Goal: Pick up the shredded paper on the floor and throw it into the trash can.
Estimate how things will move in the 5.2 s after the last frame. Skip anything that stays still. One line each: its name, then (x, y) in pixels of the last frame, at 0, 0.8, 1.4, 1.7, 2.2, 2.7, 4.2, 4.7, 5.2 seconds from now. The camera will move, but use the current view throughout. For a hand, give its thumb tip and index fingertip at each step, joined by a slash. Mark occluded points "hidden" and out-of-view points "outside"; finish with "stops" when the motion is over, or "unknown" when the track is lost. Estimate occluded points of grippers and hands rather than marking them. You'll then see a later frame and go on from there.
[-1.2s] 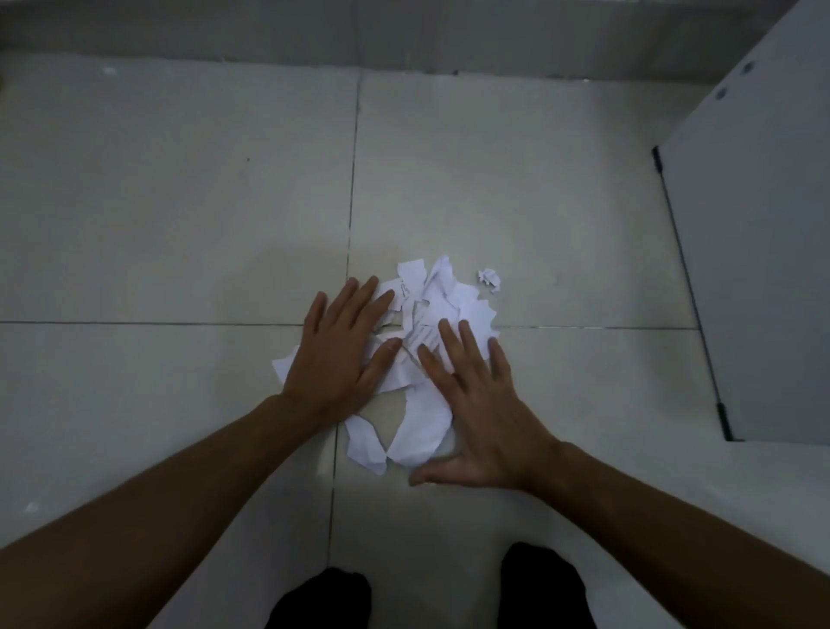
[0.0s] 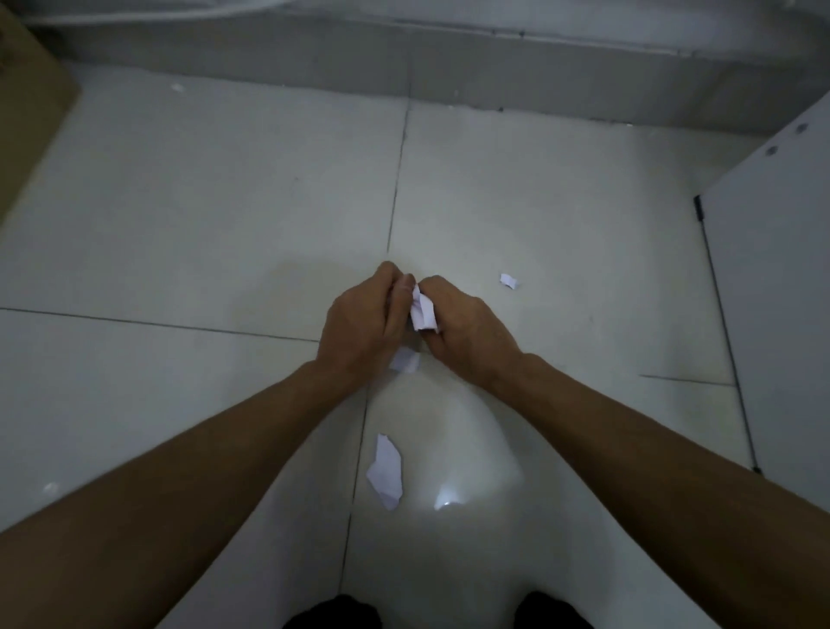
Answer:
small bunch of white paper scraps: (386, 471) hidden hidden hidden hidden hidden (399, 373) (376, 361) (405, 288)

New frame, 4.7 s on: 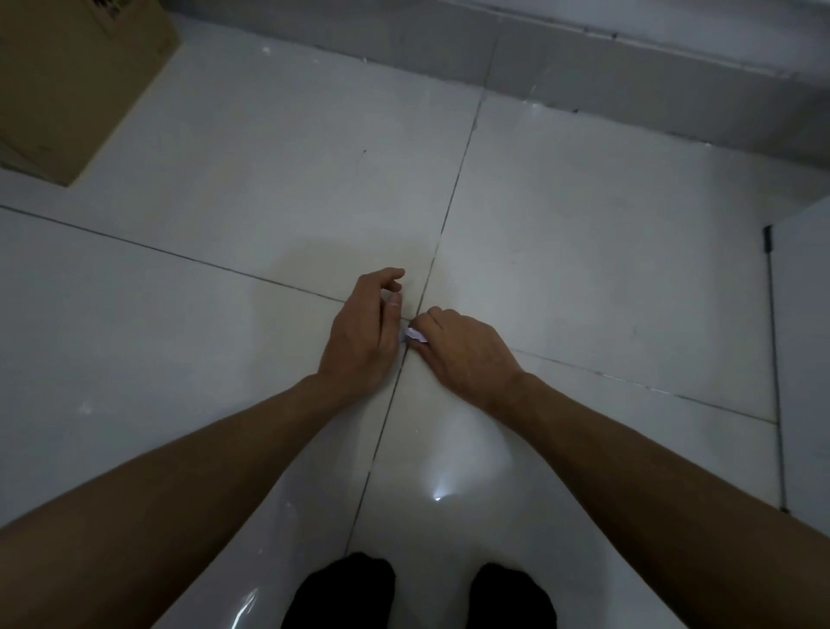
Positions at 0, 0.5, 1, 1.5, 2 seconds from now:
small bunch of white paper scraps: (415, 336) (460, 267) (17, 124) hidden hidden
left hand: (391, 295)/(397, 273) (378, 282)/(386, 268) outside unknown
right hand: (411, 334)/(422, 336) (463, 255)/(454, 276) outside unknown

